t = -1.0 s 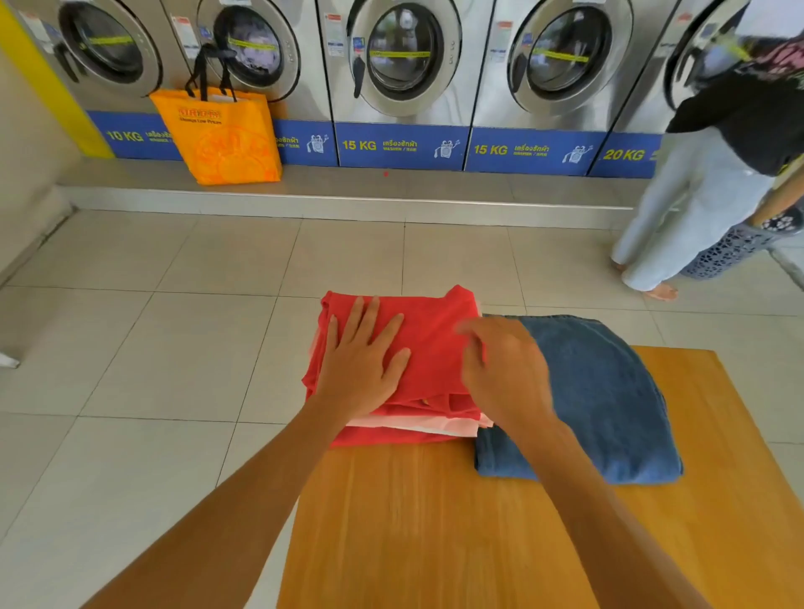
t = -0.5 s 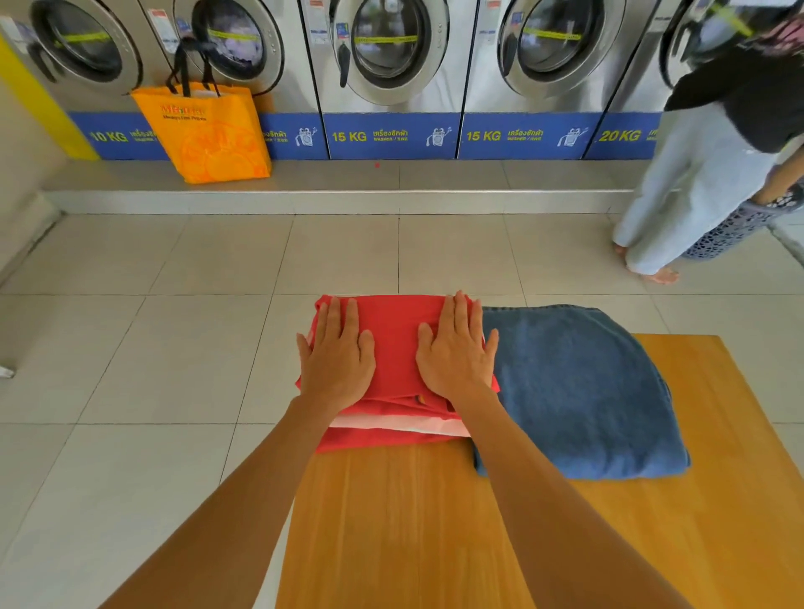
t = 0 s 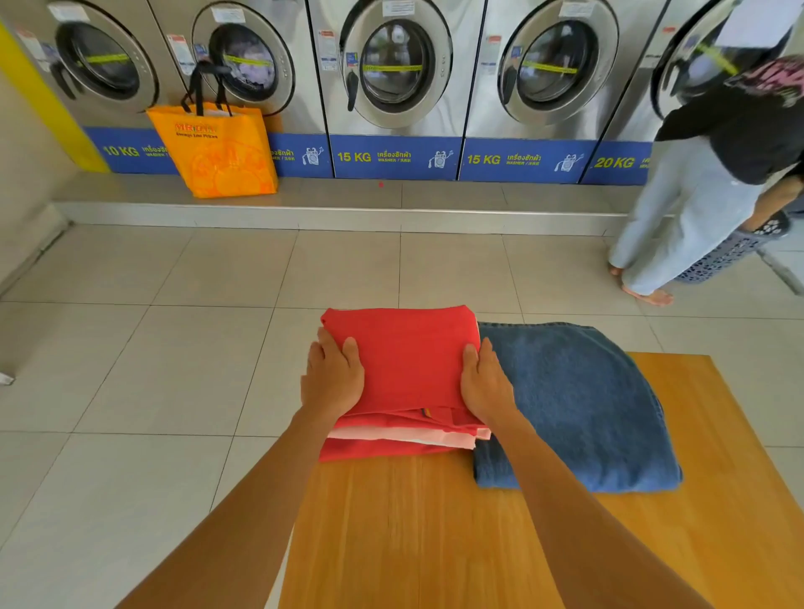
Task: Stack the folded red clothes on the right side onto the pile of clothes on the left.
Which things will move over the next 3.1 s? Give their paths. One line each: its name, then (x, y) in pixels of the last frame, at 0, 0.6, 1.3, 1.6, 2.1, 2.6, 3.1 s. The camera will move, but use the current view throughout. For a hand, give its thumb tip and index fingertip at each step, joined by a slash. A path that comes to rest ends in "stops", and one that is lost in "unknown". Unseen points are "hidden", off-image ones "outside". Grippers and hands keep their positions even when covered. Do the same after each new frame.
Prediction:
left hand: (348, 340)/(321, 331) (354, 322)/(347, 311) (347, 298)/(346, 299) (343, 289)/(332, 313) (390, 315)/(394, 305) (374, 334)/(357, 308) (354, 364)/(331, 338)
right hand: (468, 345)/(485, 334) (414, 345)/(443, 314) (409, 342)/(449, 315) (408, 343)/(446, 316) (411, 345)/(449, 316) (444, 330)/(460, 301) (467, 361)/(481, 360)

